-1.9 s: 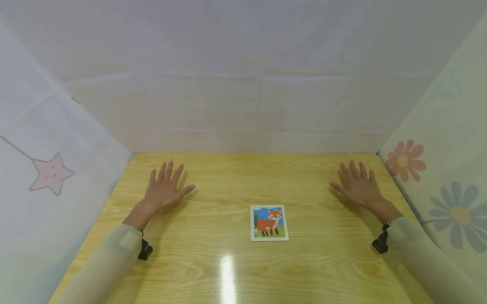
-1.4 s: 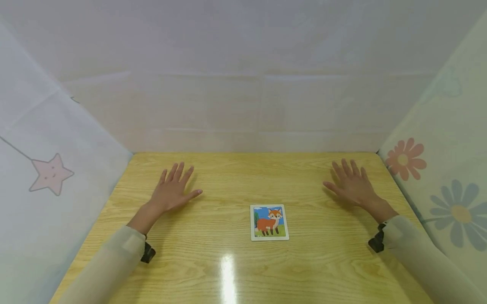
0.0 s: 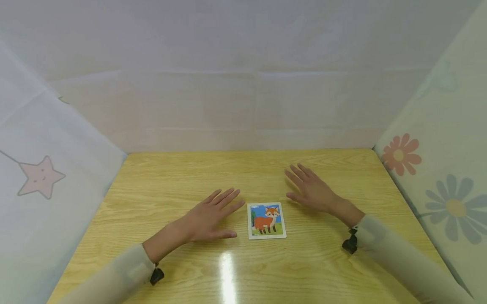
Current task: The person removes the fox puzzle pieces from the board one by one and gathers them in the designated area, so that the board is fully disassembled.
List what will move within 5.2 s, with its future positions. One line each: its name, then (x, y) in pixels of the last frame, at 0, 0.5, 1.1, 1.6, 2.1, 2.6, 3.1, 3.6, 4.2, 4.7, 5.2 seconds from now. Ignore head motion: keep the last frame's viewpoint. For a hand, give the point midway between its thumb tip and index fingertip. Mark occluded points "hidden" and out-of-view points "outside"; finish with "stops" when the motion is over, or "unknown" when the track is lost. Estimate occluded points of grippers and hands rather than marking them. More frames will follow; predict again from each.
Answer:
left hand: (232, 218) (244, 239) (252, 253) stops
right hand: (278, 182) (265, 189) (254, 198) (247, 203) (245, 208) stops

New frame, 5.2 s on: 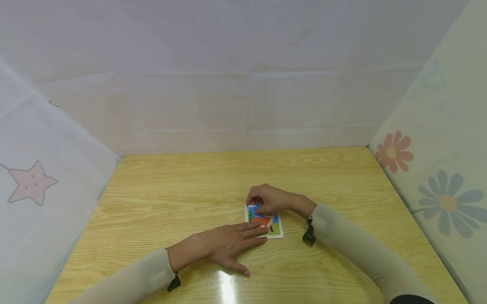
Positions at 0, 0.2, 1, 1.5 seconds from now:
puzzle piece with sky, cloud and treetop: (253, 209) (253, 209) (255, 209) (265, 207)
right hand: (241, 210) (241, 210) (244, 207) (253, 205)

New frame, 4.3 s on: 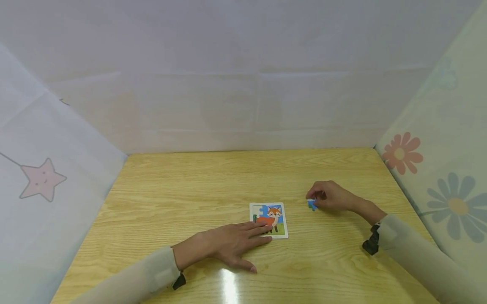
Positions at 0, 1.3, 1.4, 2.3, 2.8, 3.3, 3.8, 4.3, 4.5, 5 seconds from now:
right hand: (301, 200) (261, 207) (259, 207) (254, 211) (254, 211) (254, 210) (255, 209) (255, 209) (255, 209) (258, 205)

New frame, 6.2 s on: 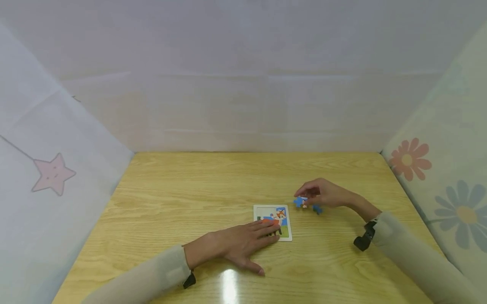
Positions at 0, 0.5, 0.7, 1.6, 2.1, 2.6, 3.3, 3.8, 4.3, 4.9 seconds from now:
puzzle piece with sky and fox ear: hidden (316, 203) (320, 203) (331, 207) (330, 207) (331, 207) (329, 209) hidden hidden hidden

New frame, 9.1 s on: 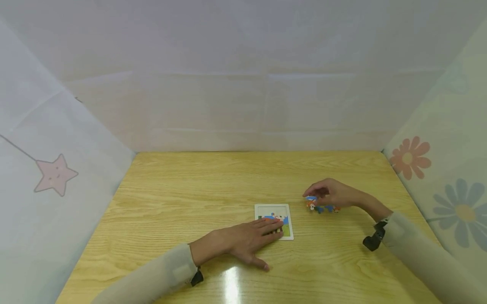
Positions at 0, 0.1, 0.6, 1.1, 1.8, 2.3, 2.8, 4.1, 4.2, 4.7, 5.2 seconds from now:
puzzle piece with fox face: hidden (314, 203) (331, 203) (342, 204) (347, 208) (347, 207) (348, 207) hidden hidden (346, 209) (346, 209)

